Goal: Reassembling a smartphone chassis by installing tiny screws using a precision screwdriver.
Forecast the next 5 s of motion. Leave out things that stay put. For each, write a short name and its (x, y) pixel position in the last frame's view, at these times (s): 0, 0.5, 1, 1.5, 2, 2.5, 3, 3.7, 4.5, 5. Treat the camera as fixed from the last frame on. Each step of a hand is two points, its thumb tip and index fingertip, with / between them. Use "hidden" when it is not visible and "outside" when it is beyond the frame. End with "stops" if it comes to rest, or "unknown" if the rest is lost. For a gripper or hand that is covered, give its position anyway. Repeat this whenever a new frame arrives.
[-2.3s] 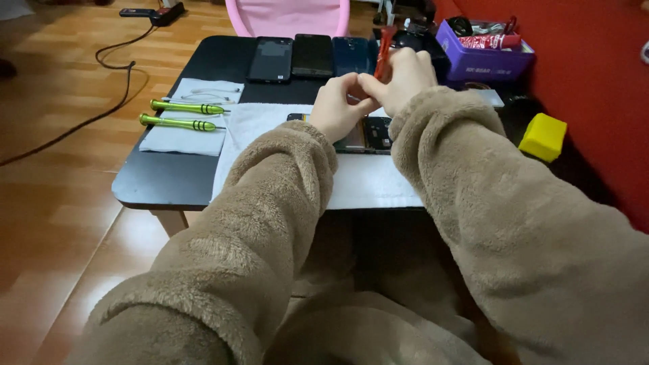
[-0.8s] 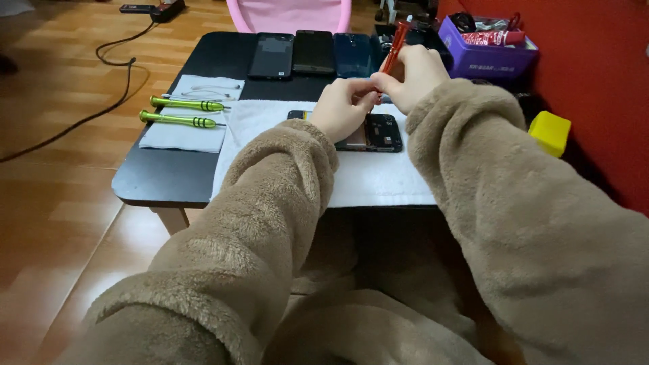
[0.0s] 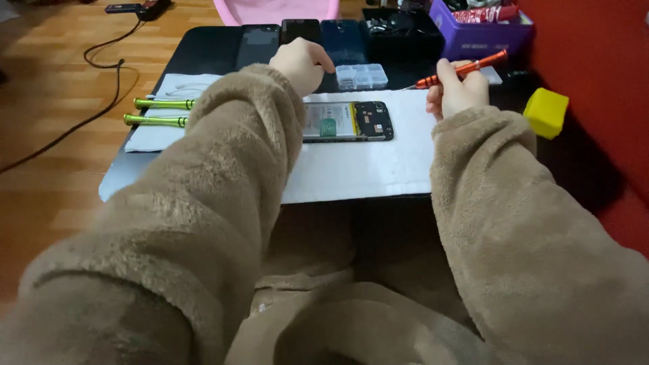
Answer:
left hand: (317, 66)/(335, 74) (338, 79)/(353, 81) (341, 94)/(352, 86) (340, 95)/(344, 86) (338, 98)/(345, 67) (340, 92)/(345, 79) (326, 66)/(330, 62) (332, 82)/(338, 76) (341, 74)/(346, 72) (351, 77)/(355, 75)

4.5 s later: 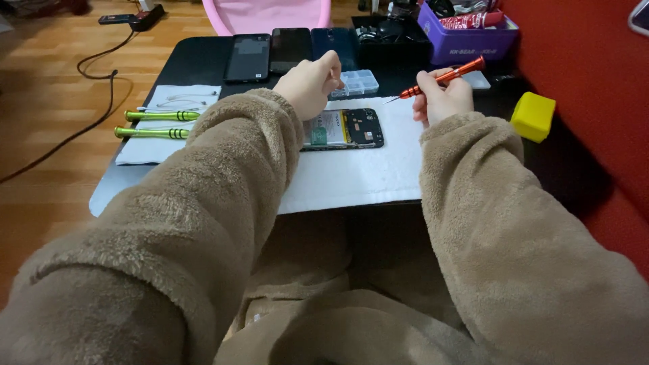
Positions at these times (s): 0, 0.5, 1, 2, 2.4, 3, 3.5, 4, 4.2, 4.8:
red precision screwdriver: (439, 80) (442, 76) (426, 73) (393, 54) (396, 54) (377, 54) (394, 58) (398, 60) (397, 63) (392, 56)
left hand: (332, 83)/(337, 81) (342, 86)/(346, 83) (349, 100)/(351, 98) (347, 99)/(358, 98) (347, 100)/(359, 94) (353, 114)/(362, 102) (359, 104)/(388, 96) (347, 107)/(386, 100) (349, 110)/(382, 103) (384, 88)/(385, 95)
right hand: (421, 73)/(421, 81) (432, 61)/(422, 83) (398, 66)/(405, 81) (368, 58)/(371, 69) (370, 60)/(373, 70) (357, 80)/(358, 86) (379, 76)/(380, 83) (381, 80)/(383, 86) (382, 84)/(381, 90) (368, 58)/(394, 106)

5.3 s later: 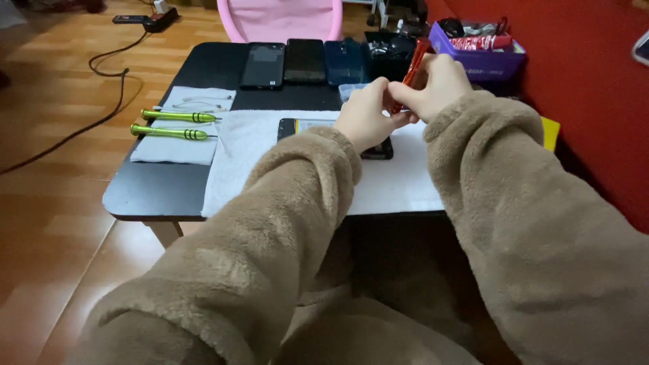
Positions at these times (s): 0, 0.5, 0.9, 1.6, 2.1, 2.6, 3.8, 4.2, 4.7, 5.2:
red precision screwdriver: (410, 77) (397, 79) (416, 75) (412, 77) (413, 79) (415, 80) (407, 78) (416, 83) (453, 97) (445, 97)
left hand: (411, 115)/(395, 105) (404, 106)/(407, 113) (403, 104)/(399, 99) (389, 114)/(398, 121) (407, 118)/(397, 114) (416, 120)/(399, 107) (402, 112)/(402, 112) (388, 108)/(389, 99) (351, 109)/(350, 101) (353, 115)/(351, 99)
right hand: (392, 88)/(413, 93) (400, 105)/(382, 92) (398, 83)/(412, 97) (398, 89)/(410, 92) (395, 98)/(401, 100) (392, 101)/(411, 107) (399, 105)/(393, 93) (398, 100)/(410, 105) (436, 90)/(430, 106) (428, 94)/(424, 106)

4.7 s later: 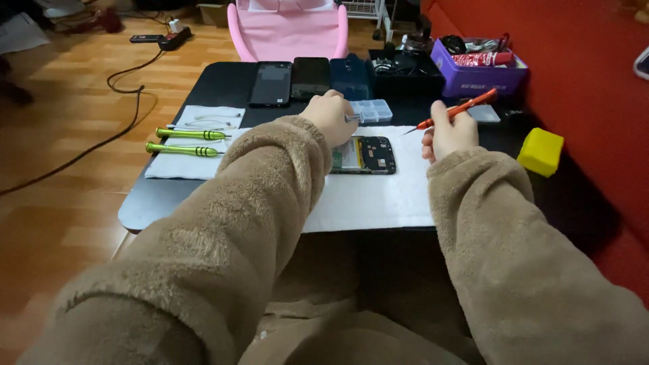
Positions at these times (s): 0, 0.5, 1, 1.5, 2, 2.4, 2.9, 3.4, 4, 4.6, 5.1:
red precision screwdriver: (453, 112) (445, 112) (443, 116) (442, 116) (441, 116) (441, 116) (441, 115) (448, 106) (354, 90) (341, 87) (301, 75)
left hand: (354, 125)/(353, 116) (356, 130)/(354, 114) (359, 129)/(353, 119) (346, 120)/(349, 113) (344, 134)/(354, 108) (342, 122)/(351, 111) (345, 121)/(349, 115) (335, 96)/(336, 99) (307, 128)/(300, 122) (307, 129)/(300, 122) (273, 115)/(286, 110)
right hand: (436, 106)/(431, 121) (428, 109)/(424, 121) (427, 112)/(425, 123) (425, 114)/(421, 126) (425, 114)/(423, 126) (425, 114)/(423, 127) (424, 113)/(423, 126) (435, 95)/(425, 116) (344, 80)/(337, 98) (321, 88)/(322, 97) (287, 83)/(289, 87)

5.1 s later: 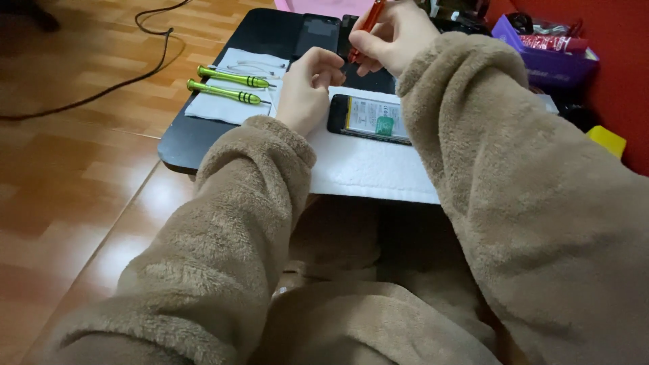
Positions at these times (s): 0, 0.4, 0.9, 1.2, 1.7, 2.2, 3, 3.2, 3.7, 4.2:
red precision screwdriver: (368, 26) (357, 33) (355, 32) (363, 33) (366, 39) stops
left hand: (324, 70)/(340, 66) (319, 95)/(335, 70) (318, 92)/(328, 66) (321, 98)/(338, 67) (328, 97)/(342, 69) (336, 96)/(349, 82) (335, 96)/(345, 80) (344, 97)/(349, 83) (352, 84)/(355, 87) (356, 86)/(348, 83)
right hand: (351, 34)/(352, 39) (344, 43)/(343, 49) (343, 43)/(342, 47) (352, 40)/(352, 45) (356, 46)/(356, 52) (352, 54)/(352, 57) (347, 61)/(361, 72) (350, 50)/(367, 69) (343, 51)/(357, 75) (351, 52)/(370, 55)

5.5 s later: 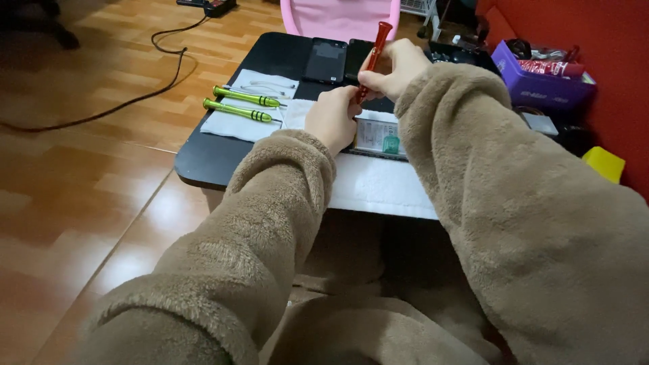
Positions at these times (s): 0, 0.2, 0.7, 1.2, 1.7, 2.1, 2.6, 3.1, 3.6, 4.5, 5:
red precision screwdriver: (371, 65) (377, 66) (368, 64) (371, 65) (372, 68) (367, 65) (370, 66) (366, 67) (359, 65) (517, 118) (515, 118)
left hand: (349, 112)/(364, 101) (337, 120)/(356, 91) (338, 118)/(354, 96) (341, 120)/(351, 105) (338, 117)/(353, 110) (359, 106)/(355, 110) (359, 104)/(360, 106) (359, 110)/(353, 114) (353, 106)/(352, 112) (415, 109)/(420, 112) (415, 110)/(417, 112)
right hand: (361, 78)/(362, 77) (362, 75)/(379, 80) (361, 73)/(354, 72) (350, 82)/(350, 81) (345, 87)/(377, 87) (340, 72)/(372, 91) (361, 68)/(373, 75) (357, 76)/(349, 70) (339, 74)/(358, 78) (507, 104)/(490, 121) (503, 104)/(485, 126)

